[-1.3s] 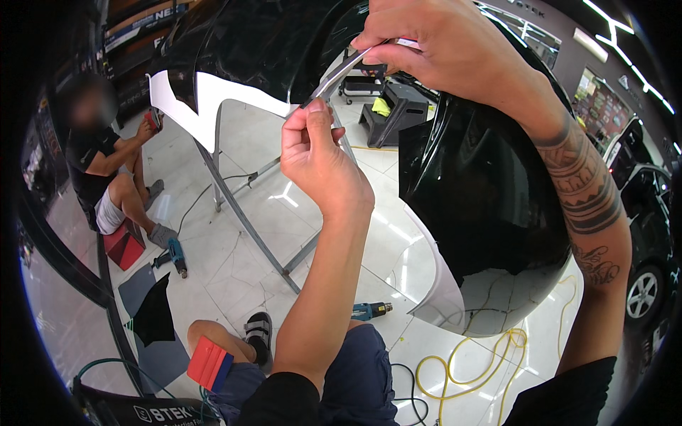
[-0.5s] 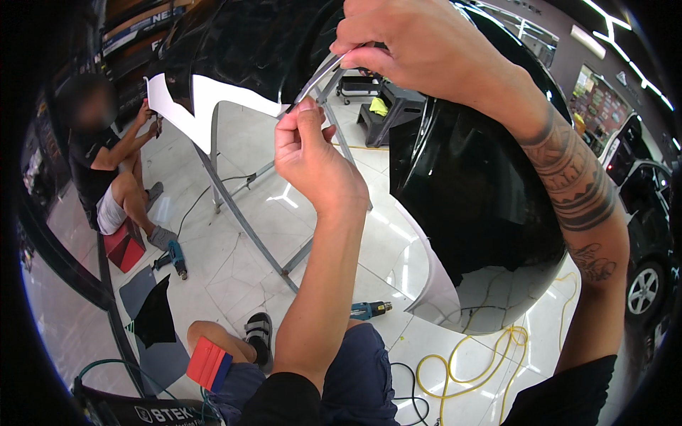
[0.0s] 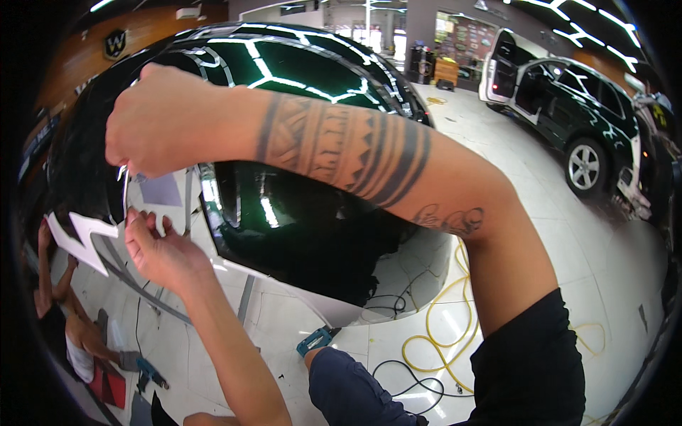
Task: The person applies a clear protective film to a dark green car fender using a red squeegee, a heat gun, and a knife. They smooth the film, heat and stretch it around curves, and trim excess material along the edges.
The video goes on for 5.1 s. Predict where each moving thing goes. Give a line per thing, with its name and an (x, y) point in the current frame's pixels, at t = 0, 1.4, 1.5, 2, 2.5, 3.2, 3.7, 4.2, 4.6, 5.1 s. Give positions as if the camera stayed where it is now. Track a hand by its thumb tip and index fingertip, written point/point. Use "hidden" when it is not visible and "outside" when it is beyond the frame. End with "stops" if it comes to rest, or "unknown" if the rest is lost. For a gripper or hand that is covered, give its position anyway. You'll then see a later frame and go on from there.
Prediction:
slim silver knife: (127, 179) (130, 189) (142, 178) (137, 169) (131, 166) (128, 152) (125, 148) (126, 133) (126, 123) (127, 110)
narrow dark green film strip: (127, 211) (132, 226) (142, 218) (137, 213) (139, 209) (140, 200) (140, 199) (144, 193) (144, 188) (147, 179)
left hand: (132, 219)/(131, 212) (136, 229)/(139, 229) (145, 222)/(148, 225) (139, 214)/(148, 221) (143, 215)/(149, 221) (150, 212)/(153, 219) (151, 213)/(156, 218) (157, 210)/(159, 217) (160, 210)/(162, 216) (166, 208)/(169, 211)
right hand: (138, 163)/(145, 156) (142, 174)/(144, 164) (150, 168)/(151, 157) (145, 161)/(147, 150) (137, 155)/(150, 138) (133, 144)/(148, 126) (130, 140)/(146, 120) (130, 129)/(146, 108) (131, 116)/(147, 96) (130, 102)/(146, 82)

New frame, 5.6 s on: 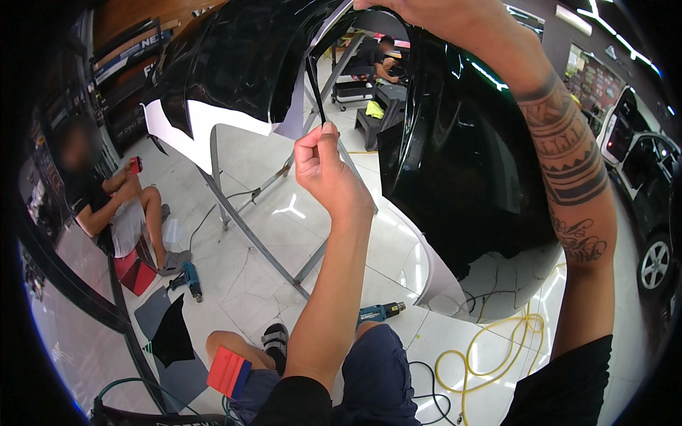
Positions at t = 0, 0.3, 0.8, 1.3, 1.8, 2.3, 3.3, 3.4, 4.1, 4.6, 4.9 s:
slim silver knife: (341, 12) (341, 11) (348, 8) hidden hidden hidden hidden hidden (433, 4) outside (449, 39)
narrow dark green film strip: (314, 87) (315, 85) (324, 79) (331, 75) (334, 74) (339, 72) (344, 71) (348, 72) (348, 206) (292, 234) (218, 283)
left hand: (326, 127)/(326, 132) (329, 127)/(330, 131) (333, 128)/(331, 133) (337, 128)/(338, 133) (339, 129)/(340, 135) (339, 130)/(341, 136) (343, 132)/(343, 138) (346, 132)/(347, 138) (334, 177)/(342, 187) (282, 254)/(280, 244) (208, 240)/(207, 236)
right hand: (354, 2)/outside outside outside outside outside outside outside outside/(453, 2) outside/(446, 3) outside/(464, 8) (491, 77)/(505, 76)

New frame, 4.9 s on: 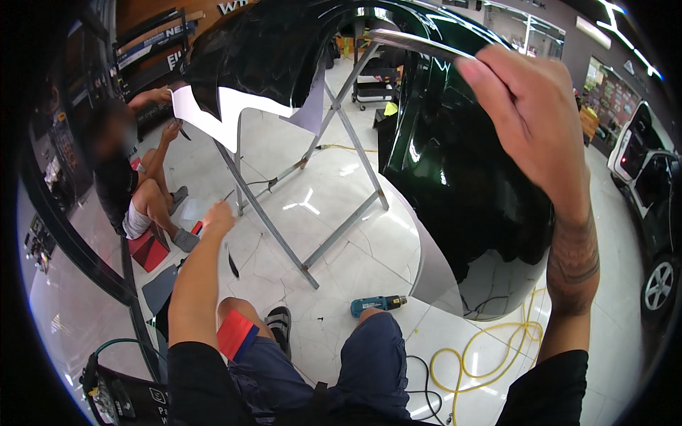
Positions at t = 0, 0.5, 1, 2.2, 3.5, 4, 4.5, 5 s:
slim silver knife: (432, 47) (401, 322) (333, 349) hidden hidden hidden hidden hidden
teal Makita heat gun: (374, 306) (374, 306) (374, 306) (377, 310) (563, 240) (554, 176) (542, 200) (549, 210)
left hand: (226, 218)/(225, 215) (217, 243)/(216, 249) (287, 319)/(303, 326) (247, 340)/(231, 310) (311, 1)/outside (320, 1)/outside (365, 37)/(403, 22) outside
right hand: (461, 74)/(480, 74) (431, 332)/(426, 318) (348, 371)/(332, 352) (359, 324)/(375, 326) (528, 360)/(474, 267) (547, 293)/(466, 194) (511, 331)/(438, 221) (518, 362)/(451, 246)

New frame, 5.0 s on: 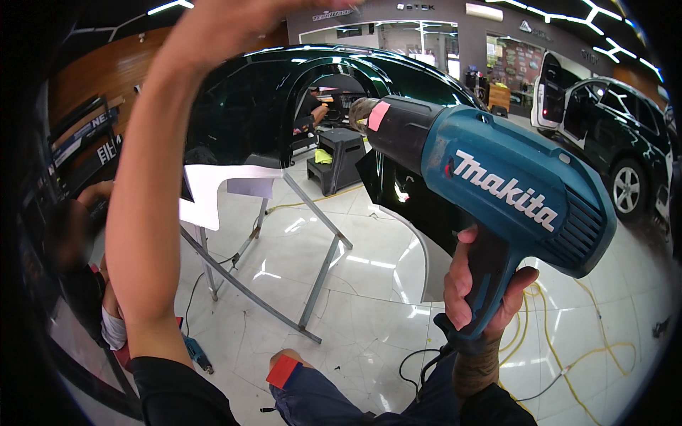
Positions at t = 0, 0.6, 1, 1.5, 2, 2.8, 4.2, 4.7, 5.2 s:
teal Makita heat gun: (503, 183) (472, 134) (454, 244) (348, 348) (343, 353) (345, 358) (347, 360) stops
left hand: outside/(345, 1) (245, 125)/(248, 117) (300, 67)/(296, 59) (333, 74)/(327, 58) (329, 73)/(323, 56) (298, 80)/(284, 68) (321, 67)/(315, 54) (301, 74)/(291, 65) (306, 71)/(283, 71)
right hand: (543, 271)/(458, 231) (532, 212)/(445, 182) (486, 317)/(432, 273) (378, 367)/(368, 355) (365, 365)/(360, 363) (364, 370)/(360, 365) (365, 372)/(365, 371) stops

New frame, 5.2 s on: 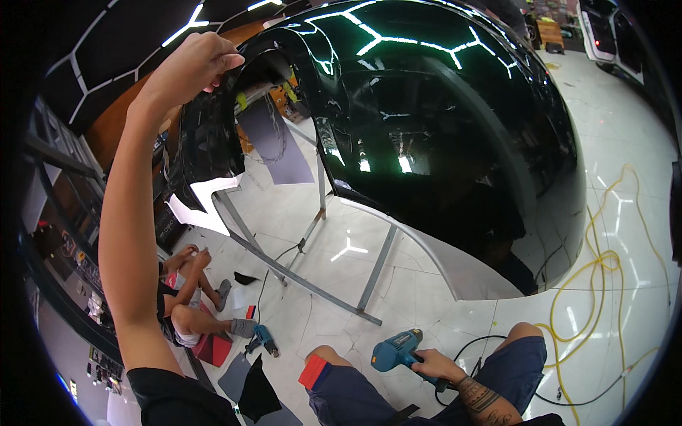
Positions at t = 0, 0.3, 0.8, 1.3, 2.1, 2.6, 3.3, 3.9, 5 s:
teal Makita heat gun: (397, 351) (402, 349) (404, 345) (401, 345) (405, 343) (410, 338) (409, 339) (408, 328) (425, 196)
left hand: (245, 61)/(227, 72) (257, 58)/(236, 50) (203, 129)/(222, 109) (205, 148)/(227, 96) (201, 141)/(218, 116) (229, 103)/(215, 85) (234, 88)/(243, 59) (219, 173)/(232, 127) (202, 114)/(211, 88)
right hand: (412, 367)/(415, 363) (416, 365)/(421, 361) (418, 363)/(421, 358) (414, 362)/(419, 359) (418, 361)/(421, 358) (423, 356)/(426, 354) (421, 357)/(424, 354) (415, 351)/(414, 350) (499, 284)/(386, 247)

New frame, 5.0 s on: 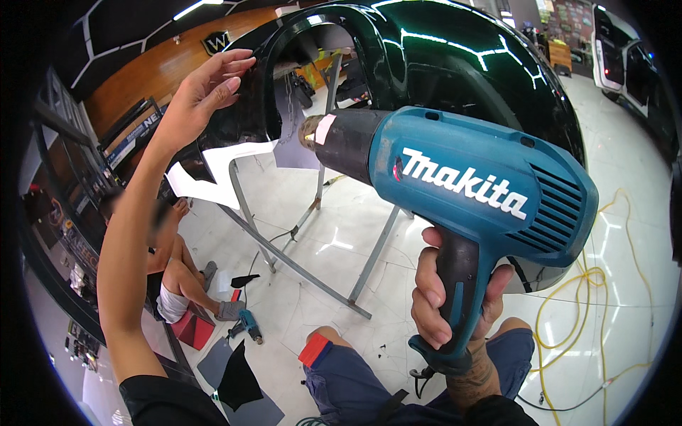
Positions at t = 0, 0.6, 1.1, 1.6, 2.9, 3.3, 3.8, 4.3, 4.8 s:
teal Makita heat gun: (464, 183) (412, 291) (421, 302) (410, 311) (413, 322) (422, 328) (421, 343) (421, 327) (432, 304)
red squeegee with blue edge: (313, 349) (313, 349) (313, 349) (313, 349) (313, 349) (313, 349) (328, 345) (319, 350) (370, 313)
left hand: (239, 79)/(250, 56) (245, 137)/(265, 114) (257, 135)/(274, 125) (246, 146)/(254, 129) (257, 142)/(273, 92) (302, 268)/(306, 202) (364, 356)/(360, 338) (339, 356)/(328, 340) (384, 312)/(373, 304)
right hand: (520, 263)/(422, 226) (429, 332)/(407, 308) (429, 327)/(423, 321) (418, 334)/(414, 330) (416, 340)/(418, 342) (425, 350)/(428, 348) (421, 363)/(430, 353) (429, 348)/(431, 335) (418, 313)/(419, 302)

